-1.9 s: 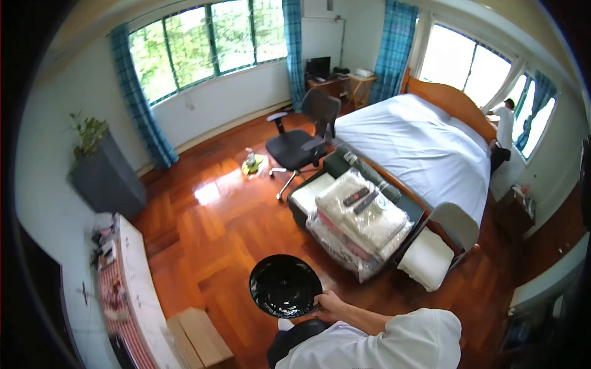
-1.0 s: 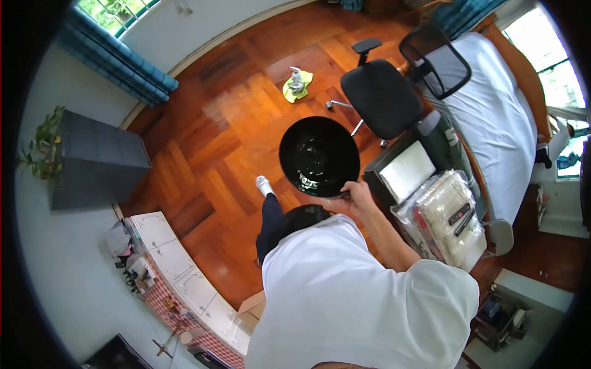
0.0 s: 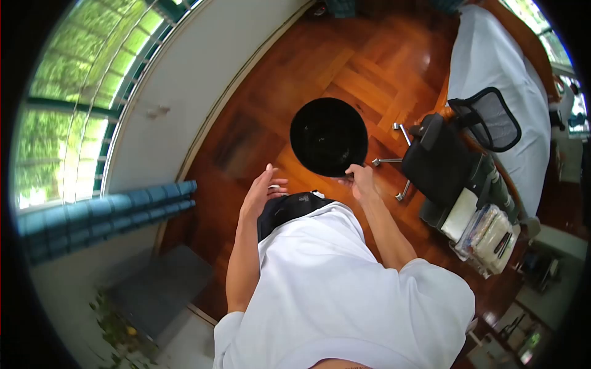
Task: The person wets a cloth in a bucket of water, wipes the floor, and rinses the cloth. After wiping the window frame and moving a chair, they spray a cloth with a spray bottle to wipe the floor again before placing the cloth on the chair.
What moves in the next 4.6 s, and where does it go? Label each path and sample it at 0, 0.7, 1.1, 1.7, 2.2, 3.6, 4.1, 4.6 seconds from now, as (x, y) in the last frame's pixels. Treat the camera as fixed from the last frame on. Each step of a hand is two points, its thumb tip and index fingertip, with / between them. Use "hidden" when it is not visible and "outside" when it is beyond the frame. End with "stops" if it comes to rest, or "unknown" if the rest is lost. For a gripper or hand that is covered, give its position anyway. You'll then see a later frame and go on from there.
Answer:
black plastic bucket: (329, 137) (281, 48) (284, 35) (303, 50) stops
green microfiber cloth: hidden hidden hidden hidden hidden (339, 142) (342, 150) (344, 158)
gray rag: (342, 151) (342, 151) (342, 151) (342, 151) (342, 151) (347, 131) (343, 137) (344, 137)
left hand: (268, 163)/(277, 169) (257, 61)/(261, 65) (267, 45)/(269, 49) (288, 52)/(290, 54) (290, 53)/(290, 57) (304, 56)/(306, 57) (300, 58)/(301, 59) (301, 60)/(303, 62)
right hand: (349, 166)/(344, 162) (286, 62)/(295, 69) (299, 79)/(297, 82) (279, 143)/(275, 143) (294, 162)/(291, 163) (359, 133)/(359, 136) (348, 141)/(350, 145) (342, 160)/(343, 163)

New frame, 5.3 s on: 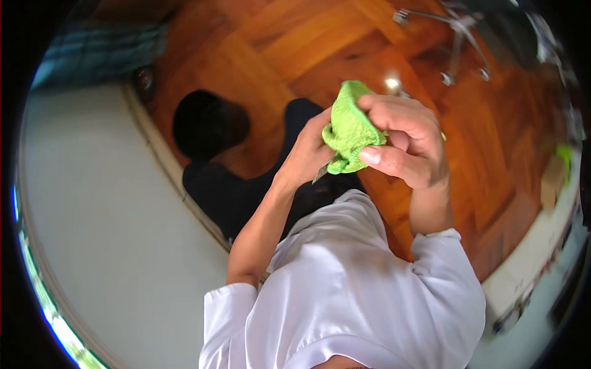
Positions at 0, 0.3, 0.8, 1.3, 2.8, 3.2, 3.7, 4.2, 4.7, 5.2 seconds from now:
green microfiber cloth: (352, 129) (199, 111) (237, 124) (209, 121) hidden hidden (208, 132) (202, 131) stops
left hand: (348, 130)/(353, 99) (194, 121)/(193, 103) (234, 124)/(227, 120) (202, 114)/(201, 117) (226, 112)/(235, 114) (233, 121)/(239, 125) (214, 113)/(216, 117) (186, 121)/(192, 115) (196, 128)/(191, 119) (197, 130)/(196, 127)
right hand: (375, 149)/(381, 136) (308, 111)/(312, 110) (317, 137)/(317, 129) (200, 105)/(207, 113) (222, 145)/(223, 135) (223, 144)/(225, 137) (220, 140)/(224, 135) (198, 140)/(198, 133) (202, 133)/(207, 129) (201, 120)/(206, 115)

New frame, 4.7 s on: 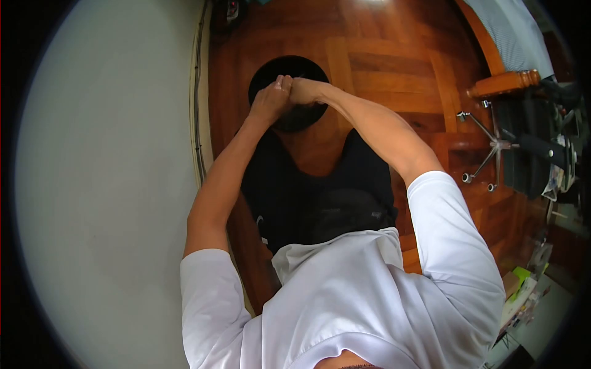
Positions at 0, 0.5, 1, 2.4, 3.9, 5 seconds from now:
left hand: (286, 90)/(290, 78) (286, 92)/(283, 89) (294, 102)/(289, 103) (389, 132)/(390, 123) (401, 142)/(394, 133) (327, 85)/(315, 76)
right hand: (289, 99)/(294, 99) (296, 87)/(300, 86) (293, 95)/(297, 95) (391, 249)/(402, 252) (396, 245)/(406, 239) (400, 300)/(397, 308)

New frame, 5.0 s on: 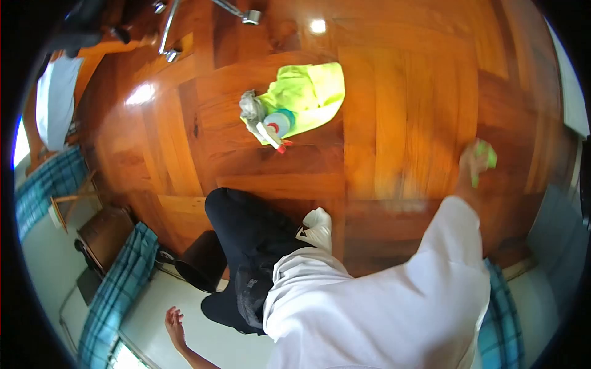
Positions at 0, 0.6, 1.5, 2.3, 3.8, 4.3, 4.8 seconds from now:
left hand: (175, 309)/(175, 306) (182, 292)/(183, 290) (189, 308)/(190, 305) (188, 296)/(187, 291) (187, 298)/(186, 292) (181, 293)/(178, 288) (221, 245)/(221, 245)
right hand: (473, 136)/(485, 141) (381, 40)/(396, 28) (442, 132)/(453, 125) (368, 73)/(379, 56) (377, 145)/(382, 141) (192, 287)/(174, 273) (209, 276)/(211, 266)

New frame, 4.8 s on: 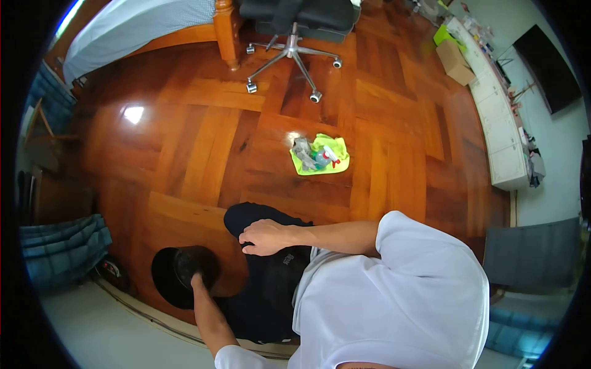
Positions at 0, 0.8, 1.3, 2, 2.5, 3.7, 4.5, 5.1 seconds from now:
black plastic bucket: (183, 275) (183, 275) (183, 275) (183, 275) (183, 275) (82, 272) hidden hidden
green microfiber cloth: hidden (177, 279) (187, 284) (188, 288) (182, 281) (104, 262) hidden hidden
left hand: (204, 272)/(201, 272) (174, 270)/(171, 263) (165, 279)/(174, 281) (166, 288)/(173, 291) (185, 278)/(173, 277) (92, 250)/(110, 257) unknown
right hand: (246, 248)/(247, 242) (187, 283)/(182, 272) (195, 286)/(193, 282) (189, 288)/(191, 284) (202, 251)/(203, 241) (101, 248)/(123, 249) unknown

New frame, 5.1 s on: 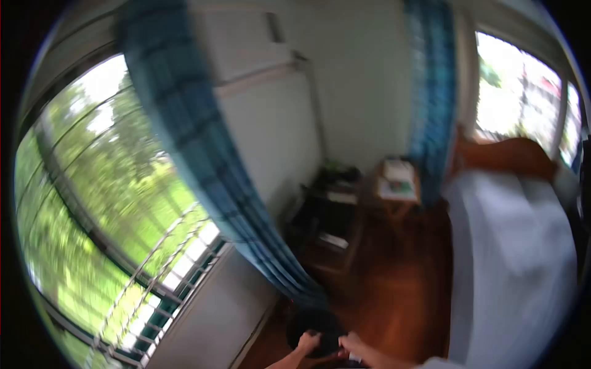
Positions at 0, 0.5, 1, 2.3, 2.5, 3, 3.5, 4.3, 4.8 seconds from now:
black plastic bucket: (316, 332) (334, 330) (337, 327) (371, 305) (366, 306) (349, 317) (356, 319) (364, 309) hidden
green microfiber cloth: (311, 347) (324, 338) (330, 330) (353, 310) (347, 315) (345, 326) (334, 328) (334, 295) (252, 195)
left hand: (320, 331)/(316, 329) (330, 329)/(322, 326) (326, 327)/(324, 322) (344, 302)/(348, 304) (332, 312)/(337, 313) (340, 327)/(339, 327) (334, 332)/(332, 329) (338, 296)/(332, 289) (265, 217)/(265, 198)
right hand: (339, 340)/(340, 342) (355, 338)/(355, 342) (355, 338)/(361, 336) (380, 317)/(385, 317) (376, 317)/(385, 315) (362, 324)/(367, 322) (368, 323)/(368, 321) (363, 306)/(364, 308) (364, 279)/(364, 281)

